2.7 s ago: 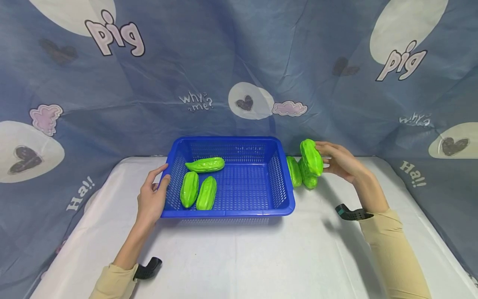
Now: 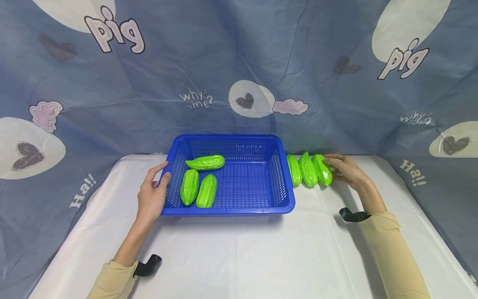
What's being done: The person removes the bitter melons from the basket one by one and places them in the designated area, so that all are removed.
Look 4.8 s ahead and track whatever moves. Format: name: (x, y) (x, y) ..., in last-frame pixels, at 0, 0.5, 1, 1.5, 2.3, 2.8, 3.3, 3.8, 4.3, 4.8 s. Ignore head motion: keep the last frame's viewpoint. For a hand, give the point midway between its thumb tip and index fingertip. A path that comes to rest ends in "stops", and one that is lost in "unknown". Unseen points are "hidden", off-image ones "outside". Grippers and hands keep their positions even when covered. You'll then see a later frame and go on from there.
right hand: (319, 157) (319, 157) (319, 158) (321, 158) (319, 149) (301, 142) (286, 132) (262, 134) (238, 134) (215, 143)

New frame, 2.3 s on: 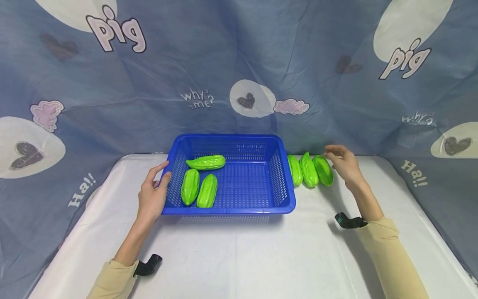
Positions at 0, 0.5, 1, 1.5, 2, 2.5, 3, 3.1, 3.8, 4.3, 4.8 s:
right hand: (320, 150) (302, 142) (287, 132) (263, 134) (238, 134) (216, 143) (208, 154) (206, 161) (202, 177) stops

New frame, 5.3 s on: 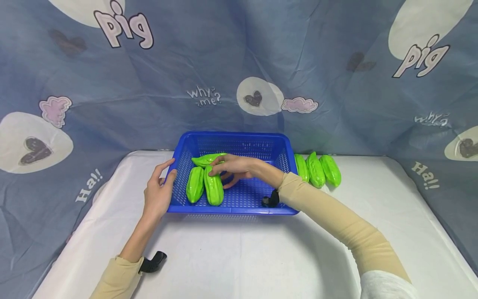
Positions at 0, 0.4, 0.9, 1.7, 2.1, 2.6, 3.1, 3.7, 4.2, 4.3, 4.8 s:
green bitter melon: (214, 185) (212, 178) (215, 163) (242, 160) (268, 160) (303, 157) (332, 157) (347, 159) (354, 165) (353, 168) (349, 171)
right hand: (204, 170) (203, 164) (208, 146) (235, 141) (262, 141) (296, 139) (324, 142) (342, 145) (346, 151) (345, 153) (345, 155)

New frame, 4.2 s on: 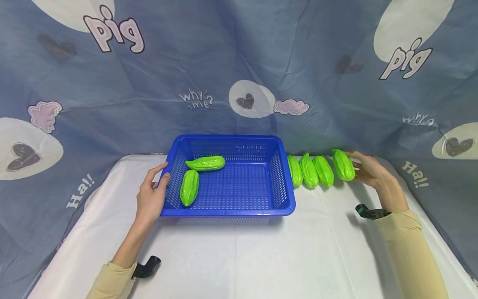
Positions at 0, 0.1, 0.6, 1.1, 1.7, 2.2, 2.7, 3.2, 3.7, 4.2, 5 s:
green bitter melon: (344, 165) (343, 168) (339, 171) (337, 171) stops
right hand: (339, 152) (337, 153) (337, 155) (335, 157) (336, 154) (322, 142) (290, 136) (265, 133) (239, 137) (218, 138) (207, 148)

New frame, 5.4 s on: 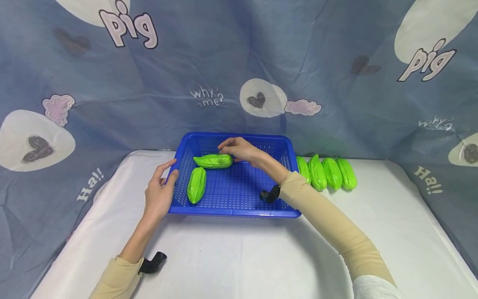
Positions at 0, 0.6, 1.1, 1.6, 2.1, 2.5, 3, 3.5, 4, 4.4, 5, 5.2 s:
green bitter melon: (214, 161) (214, 163) (213, 164) (211, 166) (213, 168) (212, 166) (214, 155) (217, 151) (222, 143) (235, 140) (270, 141) (284, 141)
right hand: (215, 150) (214, 158) (213, 162) (211, 164) (211, 166) (210, 164) (214, 154) (216, 152) (222, 139) (236, 136) (273, 138) (287, 139)

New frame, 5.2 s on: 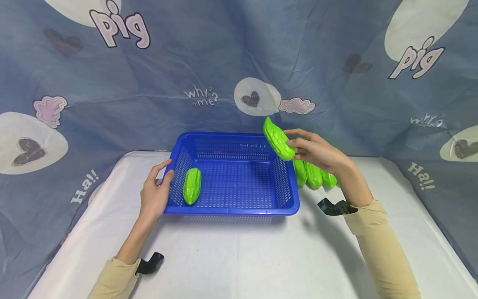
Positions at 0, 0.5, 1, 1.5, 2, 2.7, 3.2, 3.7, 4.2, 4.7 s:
green bitter melon: (279, 140) (309, 143) (329, 149) (346, 154) (358, 158) (360, 164) (360, 169) stops
right hand: (281, 138) (312, 142) (332, 148) (350, 154) (360, 158) (360, 164) (358, 169) stops

